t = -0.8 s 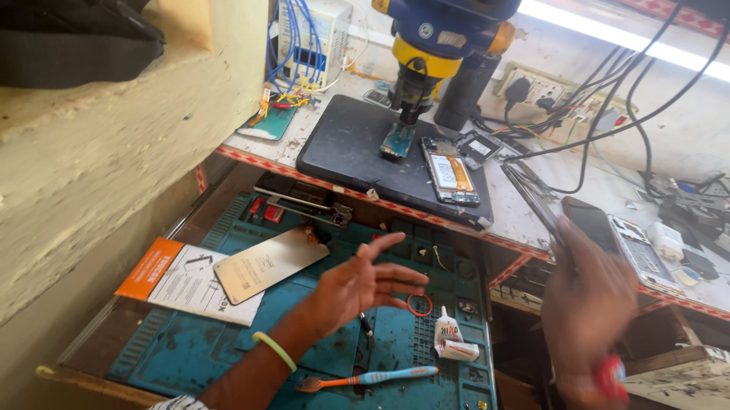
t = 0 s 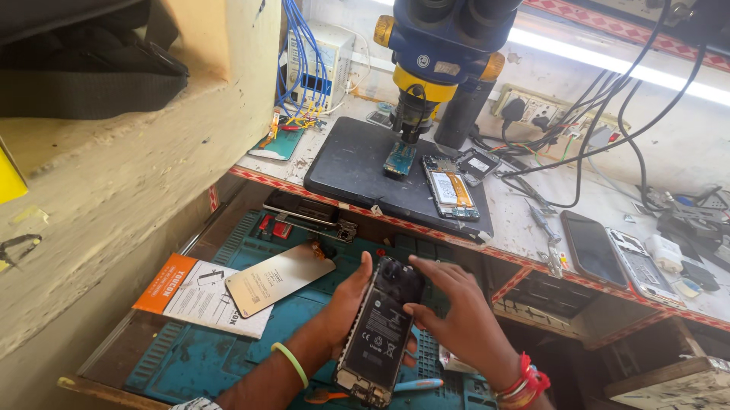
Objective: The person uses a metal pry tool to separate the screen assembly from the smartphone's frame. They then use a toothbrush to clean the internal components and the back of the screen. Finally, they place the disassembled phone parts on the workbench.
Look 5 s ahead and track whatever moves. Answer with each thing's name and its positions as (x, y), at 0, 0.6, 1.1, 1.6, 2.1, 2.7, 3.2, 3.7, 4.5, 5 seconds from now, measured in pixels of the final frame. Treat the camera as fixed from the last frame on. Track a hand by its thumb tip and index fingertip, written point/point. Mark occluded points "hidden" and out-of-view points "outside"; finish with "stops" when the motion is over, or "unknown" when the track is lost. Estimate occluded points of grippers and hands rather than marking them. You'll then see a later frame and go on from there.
opened smartphone frame: (381, 330) (382, 334) (380, 333) (379, 334) (381, 331) (372, 306) (369, 303) stops
black phone battery: (380, 336) (381, 340) (379, 340) (378, 341) (378, 339) (372, 313) (370, 310) (367, 306) (372, 310) (376, 307)
black plastic motherboard cover: (398, 279) (400, 284) (399, 282) (399, 285) (412, 292) (437, 283) stops
left hand: (360, 250)/(418, 293) (372, 256)/(421, 301) (373, 258)/(419, 303) (375, 261)/(416, 308) (376, 262)/(417, 307) (340, 243)/(391, 270) (338, 243)/(379, 264) (346, 245)/(375, 271) (367, 250)/(373, 253) (367, 250)/(373, 252)
right hand: (407, 308)/(415, 254) (414, 302)/(419, 273) (401, 309)/(409, 271) (401, 311)/(408, 270) (404, 309)/(416, 282) (435, 293)/(438, 280) (372, 352)/(374, 314) (375, 342)/(382, 306) (363, 352)/(378, 312) (384, 346)/(393, 302)

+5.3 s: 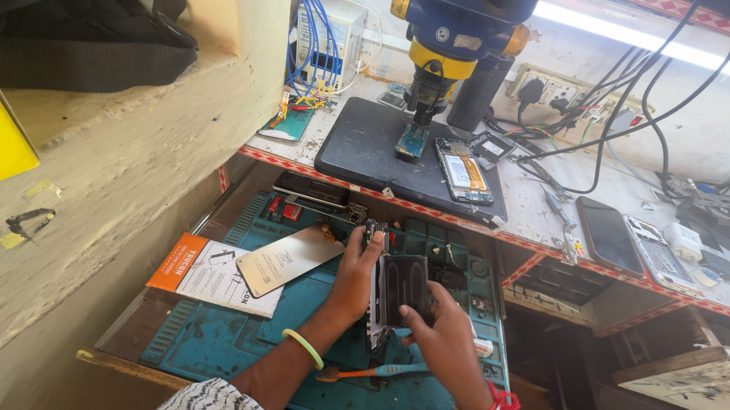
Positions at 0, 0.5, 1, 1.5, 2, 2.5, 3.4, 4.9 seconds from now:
black phone battery: (405, 290) (452, 261) (439, 270) hidden hidden hidden (432, 266) (432, 266)
left hand: (375, 233)/(384, 238) (352, 221)/(393, 239) (349, 223)/(395, 235) (361, 230)/(403, 250) (372, 235)/(404, 256) (375, 237)/(406, 258) (361, 222)/(406, 252) (340, 221)/(384, 240)
right hand: (401, 308)/(414, 287) (463, 268)/(457, 257) (459, 265)/(462, 248) (400, 271)/(403, 260) (397, 259)/(400, 252) (400, 258)/(403, 251) (411, 294)/(413, 286) (399, 324)/(402, 318)

